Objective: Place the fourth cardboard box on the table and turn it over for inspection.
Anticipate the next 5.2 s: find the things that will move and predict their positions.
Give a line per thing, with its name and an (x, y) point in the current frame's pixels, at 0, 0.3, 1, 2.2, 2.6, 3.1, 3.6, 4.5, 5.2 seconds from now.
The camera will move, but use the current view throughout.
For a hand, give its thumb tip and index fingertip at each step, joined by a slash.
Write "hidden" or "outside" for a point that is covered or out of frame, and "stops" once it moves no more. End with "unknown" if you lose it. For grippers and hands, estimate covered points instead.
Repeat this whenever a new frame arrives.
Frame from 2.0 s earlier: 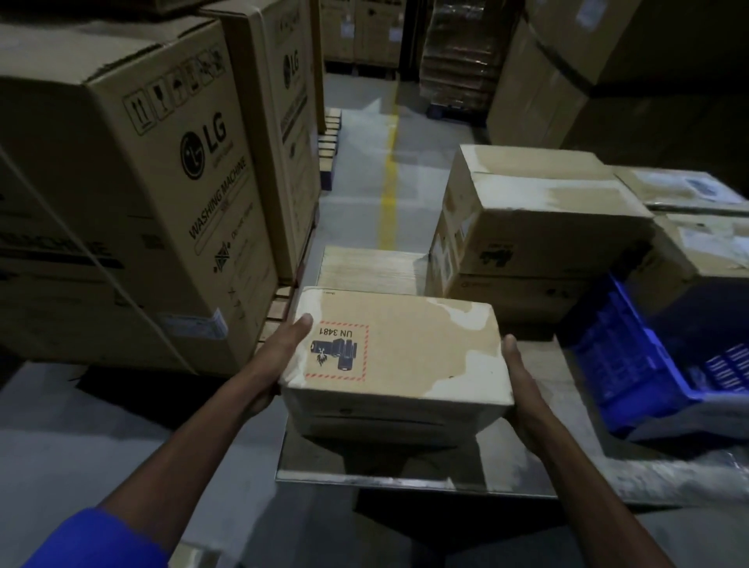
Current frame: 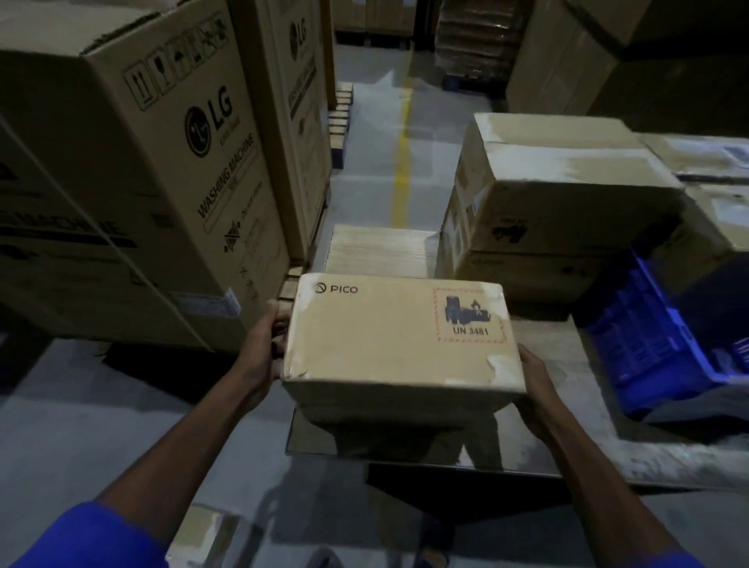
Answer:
PICO cardboard box with battery label: (401, 345) (403, 345) (412, 314) (398, 308) (418, 332) (387, 306) (423, 322) (354, 298) (403, 358)
left hand: (277, 302)/(311, 321) (319, 301)/(314, 308) (308, 310)/(310, 303) (289, 293)/(295, 294) (348, 295)/(333, 308) (278, 305)/(275, 292) (309, 271)/(351, 314) (239, 288)/(244, 277) (332, 329)/(322, 336)

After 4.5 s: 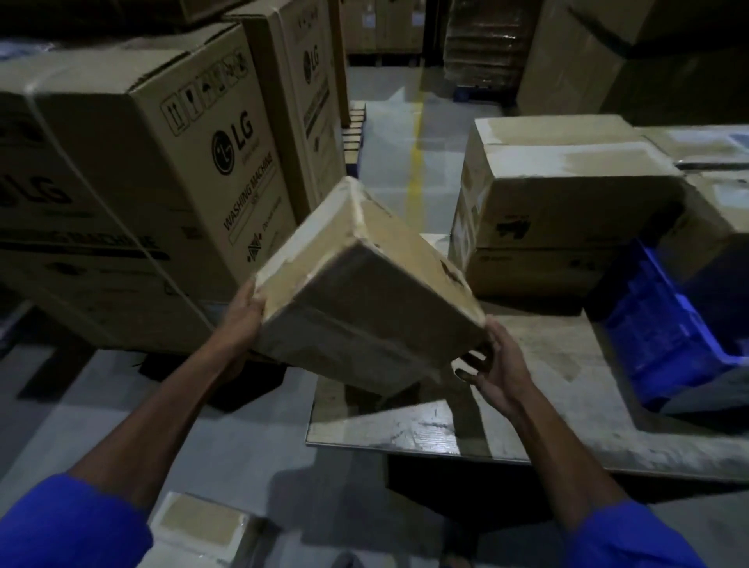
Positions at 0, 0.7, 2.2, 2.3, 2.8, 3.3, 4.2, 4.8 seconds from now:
PICO cardboard box with battery label: (365, 293) (413, 349) (413, 346) (414, 331) (421, 321) (418, 320) (418, 323) (411, 339)
left hand: (261, 285)/(265, 277) (346, 323)/(337, 332) (358, 325)/(353, 330) (347, 308)/(342, 314) (343, 281)/(341, 292) (380, 299)/(346, 285) (375, 297)/(343, 283) (335, 309)/(321, 317)
right hand: (482, 317)/(463, 323) (483, 322)/(486, 323) (478, 315)/(480, 326) (499, 305)/(488, 314) (509, 284)/(504, 292) (445, 301)/(499, 285) (447, 294)/(493, 283) (507, 310)/(497, 321)

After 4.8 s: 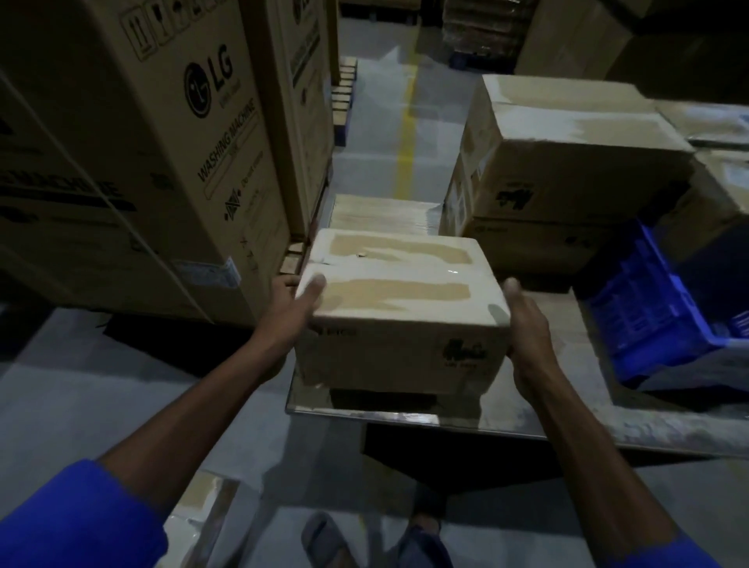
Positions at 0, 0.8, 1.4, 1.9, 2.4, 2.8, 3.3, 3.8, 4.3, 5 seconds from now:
PICO cardboard box with battery label: (404, 307) (398, 311) (397, 288) (400, 283) (401, 282) (401, 281) (379, 277) (428, 262) (418, 267) (391, 263)
left hand: (324, 269)/(307, 279) (338, 286)/(317, 297) (302, 239)/(308, 256) (337, 248)/(311, 249) (351, 262)/(304, 241) (349, 253)/(305, 243) (308, 241)/(278, 228) (335, 258)/(346, 276) (377, 213)/(358, 230) (342, 219)/(326, 236)
right hand: (507, 280)/(493, 292) (450, 297)/(466, 299) (509, 258)/(489, 270) (468, 252)/(494, 252) (443, 267)/(493, 250) (507, 273)/(482, 287) (469, 304)/(455, 327) (538, 229)/(496, 248) (462, 222)/(487, 219) (488, 196)/(463, 220)

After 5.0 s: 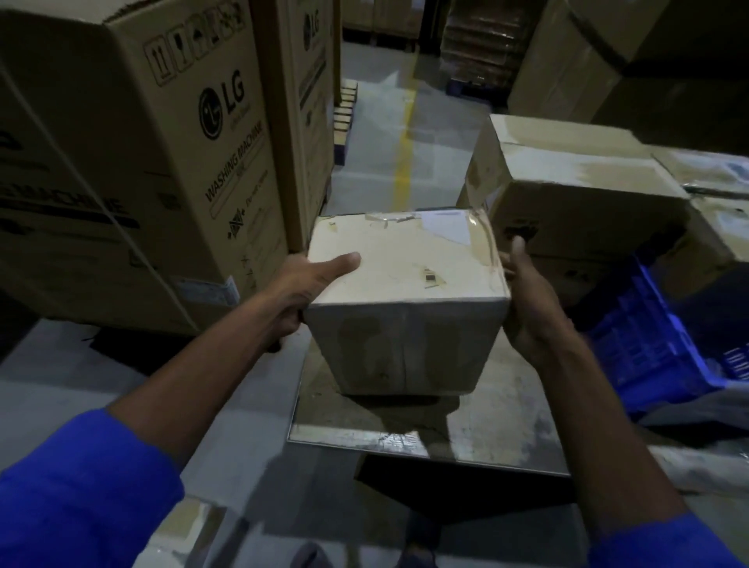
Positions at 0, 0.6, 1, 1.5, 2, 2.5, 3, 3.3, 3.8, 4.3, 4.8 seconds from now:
PICO cardboard box with battery label: (407, 299) (411, 287) (419, 315) (400, 305) (436, 289) (420, 290) (419, 289) (420, 289) (456, 293) (388, 270) (385, 264)
left hand: (362, 255)/(342, 269) (314, 269)/(314, 273) (335, 245)/(346, 280) (325, 275)/(316, 274) (335, 260)/(353, 276) (383, 253)/(358, 254) (380, 251)/(351, 247) (346, 230)/(369, 254) (357, 301)/(366, 313) (262, 250)/(284, 267) (315, 265)/(302, 238)
right hand: (504, 239)/(477, 258) (537, 300)/(519, 309) (537, 295)/(515, 300) (471, 332)/(465, 340) (549, 254)/(513, 269) (463, 268)/(503, 256) (464, 264)/(504, 252) (479, 252)/(501, 259) (552, 275)/(537, 280) (491, 280)/(471, 286) (456, 290)/(437, 302)

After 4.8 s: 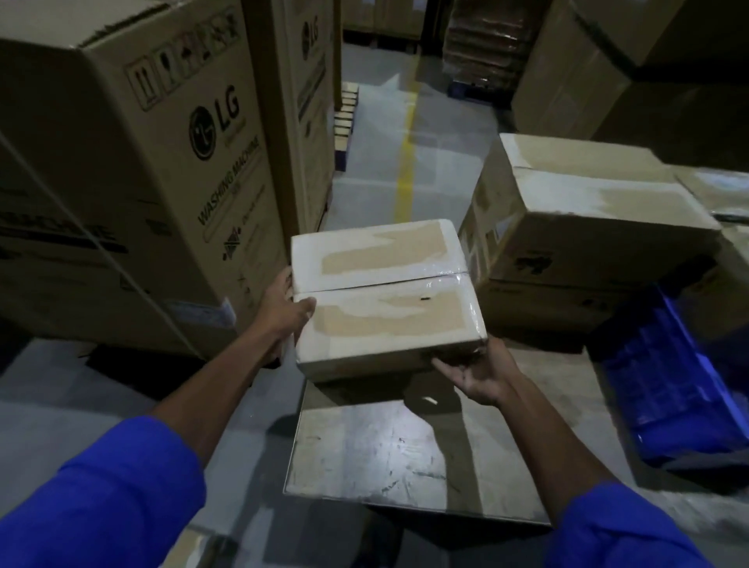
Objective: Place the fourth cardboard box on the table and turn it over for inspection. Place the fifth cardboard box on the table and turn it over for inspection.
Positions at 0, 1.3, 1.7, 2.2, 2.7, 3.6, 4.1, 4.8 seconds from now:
PICO cardboard box with battery label: (386, 299) (401, 267) (402, 269) (403, 270) (403, 269) (407, 267) (401, 260) (394, 260)
left hand: (311, 302)/(297, 271) (332, 243)/(337, 236) (332, 243)/(339, 238) (339, 242)/(342, 238) (340, 241)/(343, 239) (342, 243)/(342, 236) (357, 255)/(331, 238) (357, 278)/(332, 247)
right hand: (464, 327)/(443, 338) (443, 273)/(431, 296) (443, 275)/(435, 296) (448, 275)/(441, 299) (448, 277)/(435, 300) (451, 274)/(438, 298) (418, 305)/(423, 310) (440, 319)/(442, 320)

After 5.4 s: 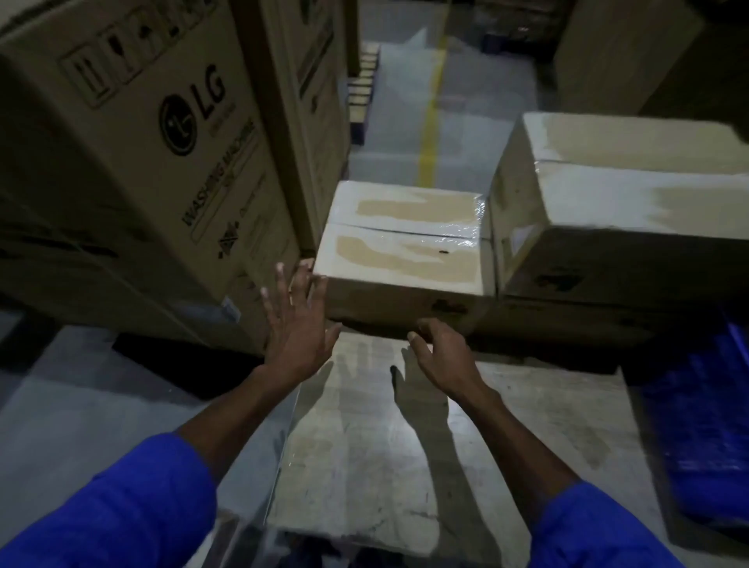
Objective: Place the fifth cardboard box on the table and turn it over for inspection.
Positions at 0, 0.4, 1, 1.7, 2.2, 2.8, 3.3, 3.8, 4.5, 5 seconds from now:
taped cardboard box with white and tan top: (215, 542) (215, 542) (215, 542) (215, 542) (215, 542) (183, 525) (108, 515) (66, 437) (332, 390) (360, 382)
left hand: (340, 326)/(320, 276) (272, 383)/(249, 336) outside outside outside outside outside outside (254, 468)/(167, 440) (330, 446)/(234, 443)
right hand: (411, 335)/(418, 324) (350, 367)/(357, 355) (96, 543)/(117, 515) outside/(130, 552) (152, 547)/(169, 520) (157, 525)/(178, 505) (73, 535)/(93, 507) outside/(16, 441) (332, 389)/(357, 368) (363, 385)/(381, 347)

